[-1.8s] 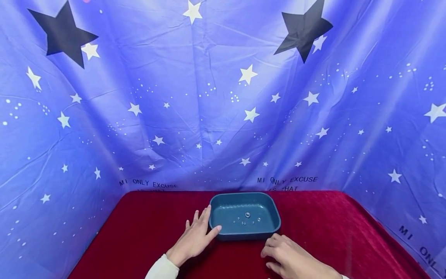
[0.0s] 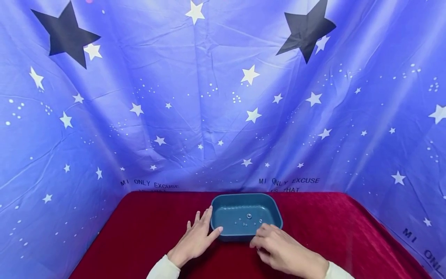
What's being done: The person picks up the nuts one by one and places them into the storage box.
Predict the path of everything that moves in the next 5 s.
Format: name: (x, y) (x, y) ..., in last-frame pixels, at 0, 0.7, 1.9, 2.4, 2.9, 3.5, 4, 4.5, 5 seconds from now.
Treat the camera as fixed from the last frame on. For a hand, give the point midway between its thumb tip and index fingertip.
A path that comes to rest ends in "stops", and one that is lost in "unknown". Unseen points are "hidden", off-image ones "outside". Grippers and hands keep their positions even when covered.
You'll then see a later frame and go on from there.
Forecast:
right hand: (261, 252) (241, 223) (234, 219) (243, 227) (255, 244) (264, 272) outside outside unknown

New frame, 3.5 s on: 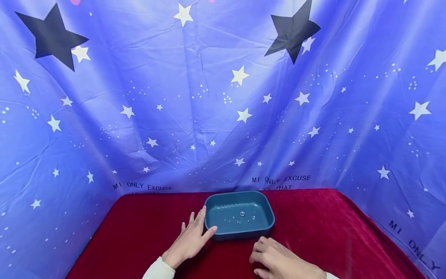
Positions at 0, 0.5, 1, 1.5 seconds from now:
right hand: (258, 269) outside outside unknown

